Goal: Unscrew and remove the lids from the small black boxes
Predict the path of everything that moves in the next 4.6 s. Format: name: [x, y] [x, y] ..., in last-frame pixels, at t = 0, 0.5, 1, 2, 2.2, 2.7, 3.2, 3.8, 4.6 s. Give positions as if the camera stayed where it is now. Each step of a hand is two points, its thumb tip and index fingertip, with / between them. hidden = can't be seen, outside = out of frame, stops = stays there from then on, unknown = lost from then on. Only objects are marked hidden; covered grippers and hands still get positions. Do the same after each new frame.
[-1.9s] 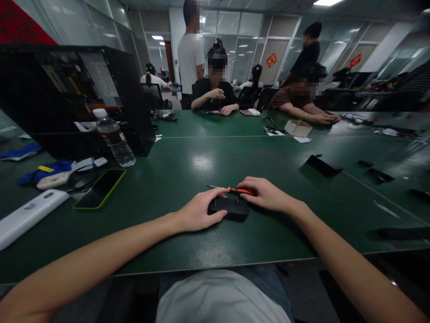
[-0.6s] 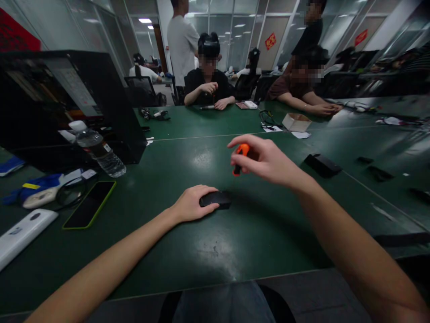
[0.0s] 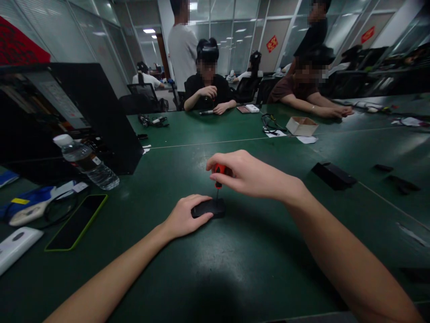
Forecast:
orange and black screwdriver: [219, 179] [217, 182] [222, 182] [209, 198] [210, 200] [230, 198] [257, 202] [235, 209] [229, 204]
right hand: [212, 177]/[207, 174] [213, 181]/[209, 181] [220, 183]/[211, 179] [205, 195]/[202, 199] [202, 197]/[201, 201] [227, 197]/[237, 200] [265, 188]/[275, 204] [239, 200]/[251, 210] [234, 207]/[228, 201]

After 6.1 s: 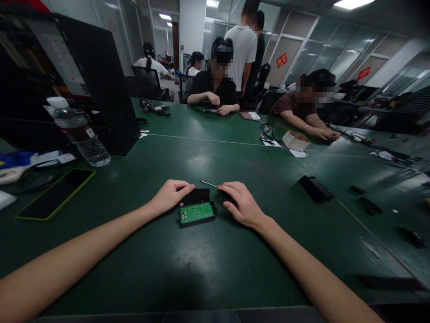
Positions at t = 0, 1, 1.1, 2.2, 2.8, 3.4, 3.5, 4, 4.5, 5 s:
small black box with circuit board: [197, 214] [346, 226] [345, 225] [342, 225] [330, 223] stops
flat black box lid: [196, 196] [199, 192] [200, 192] [202, 207] [210, 239] [332, 213] [326, 208] [333, 208] [334, 209] [337, 211]
left hand: [196, 187]/[193, 198] [196, 193]/[199, 188] [197, 193]/[199, 188] [202, 200]/[200, 197] [217, 242]/[218, 240] [213, 232]/[216, 236] stops
right hand: [222, 205]/[217, 190] [346, 231]/[354, 220] [345, 231]/[354, 221] [340, 232]/[372, 220] [218, 244]/[212, 224] [339, 212]/[337, 206] [341, 210]/[341, 204] [338, 209]/[338, 204] [339, 210]/[337, 202] [340, 211]/[332, 203]

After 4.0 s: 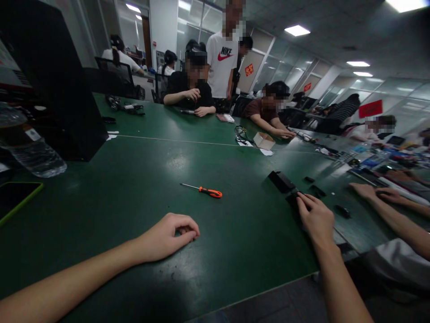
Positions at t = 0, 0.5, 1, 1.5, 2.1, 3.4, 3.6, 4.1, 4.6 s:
orange and black screwdriver: [203, 190] [203, 190] [203, 190] [203, 190] [203, 190] [203, 190] [203, 190] [203, 190] [214, 188]
flat black box lid: [296, 197] [296, 197] [297, 199] [301, 199] [301, 200] [305, 204] stops
small black box with circuit board: [281, 183] [281, 183] [281, 183] [281, 183] [281, 183] [278, 182] [264, 187] [192, 236] [191, 229]
flat black box lid: [284, 179] [284, 179] [284, 179] [284, 179] [284, 179] [280, 177] [265, 182] [193, 231] [192, 224]
left hand: [197, 234]/[199, 239] [197, 234]/[199, 240] [197, 235]/[199, 242] [198, 236]/[201, 243] [198, 236]/[202, 244] [198, 237]/[200, 244] [198, 237]/[201, 243] [196, 236]/[198, 211] [195, 232]/[199, 217]
right hand: [299, 197]/[298, 193] [299, 198]/[297, 192] [300, 198]/[294, 193] [305, 182]/[304, 191] [295, 186]/[297, 194] [278, 180]/[288, 184] [267, 190]/[274, 192] [209, 217]/[208, 213] [221, 185]/[221, 185]

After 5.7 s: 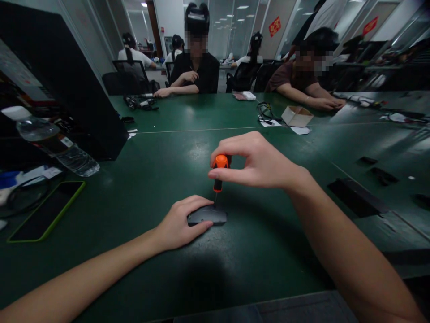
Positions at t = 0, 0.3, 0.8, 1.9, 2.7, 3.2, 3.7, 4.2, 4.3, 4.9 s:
orange and black screwdriver: [218, 181] [218, 179] [225, 177] [222, 188] [222, 187] [258, 187] [254, 191] [234, 196] [233, 194] [223, 194]
small black box with circuit board: [208, 218] [208, 218] [211, 212] [210, 208] [208, 208] [216, 209] [215, 210] [212, 209] [208, 208] [208, 208]
flat black box lid: [208, 214] [208, 214] [211, 207] [211, 203] [209, 204] [219, 206] [219, 205] [215, 205] [211, 204] [210, 204]
left hand: [212, 222]/[214, 205] [212, 222]/[215, 205] [217, 217]/[217, 200] [209, 215]/[208, 198] [205, 215]/[208, 197] [230, 215]/[225, 199] [229, 218]/[221, 200] [223, 222]/[219, 197] [216, 218]/[214, 195] [212, 214]/[211, 198]
right hand: [208, 177]/[218, 173] [208, 179]/[218, 175] [221, 174]/[217, 179] [218, 185]/[216, 190] [220, 183]/[220, 184] [259, 176]/[271, 185] [256, 179]/[268, 186] [229, 185]/[238, 196] [229, 185]/[236, 195] [226, 197]/[222, 193]

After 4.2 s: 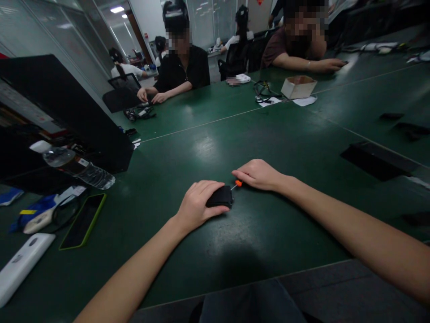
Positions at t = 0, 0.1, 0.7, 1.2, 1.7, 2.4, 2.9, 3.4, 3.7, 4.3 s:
orange and black screwdriver: [239, 183] [239, 182] [228, 183] [225, 184] [225, 176] stops
small black box with circuit board: [219, 199] [215, 199] [215, 199] [216, 199] [214, 197] [232, 179] [317, 133] [320, 136] stops
flat black box lid: [219, 195] [215, 194] [214, 193] [215, 193] [183, 169] [195, 174] [201, 182] [201, 190] [289, 125] [323, 129]
left hand: [229, 209]/[223, 186] [222, 207]/[218, 186] [219, 204]/[216, 189] [219, 204]/[217, 187] [175, 164]/[193, 171] [196, 172]/[207, 173] [202, 179]/[216, 183] [215, 195]/[218, 178] [210, 187]/[214, 178] [212, 189]/[217, 188]
right hand: [232, 173]/[244, 183] [232, 174]/[242, 182] [229, 185]/[226, 182] [225, 185]/[220, 187] [229, 178]/[226, 177] [234, 184]/[222, 172] [311, 130]/[319, 118] [215, 201]/[203, 195] [281, 134]/[274, 127] [325, 129]/[327, 125]

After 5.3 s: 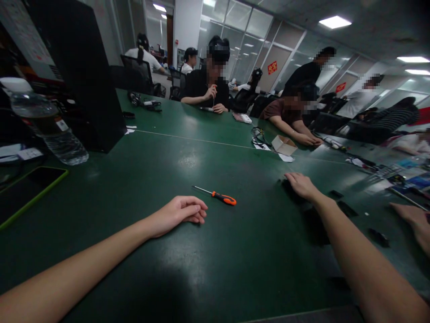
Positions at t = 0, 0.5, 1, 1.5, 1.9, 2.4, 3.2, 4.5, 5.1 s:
orange and black screwdriver: [216, 195] [216, 195] [216, 195] [216, 195] [220, 200] [226, 198] [228, 197] [229, 212] [227, 222]
small black box with circuit board: [316, 226] [316, 226] [305, 237] [190, 272] [204, 219] [210, 217] [210, 231] [214, 297] [202, 217]
flat black box lid: [339, 220] [339, 220] [307, 230] hidden [205, 216] [215, 212] [213, 228] [220, 315] [206, 204]
left hand: [205, 207]/[207, 210] [205, 209]/[206, 211] [203, 210]/[206, 207] [209, 246]/[221, 227] [205, 220]/[209, 202] [204, 224]/[209, 208] [199, 227]/[208, 209] [206, 250]/[214, 228] [194, 245]/[205, 225]

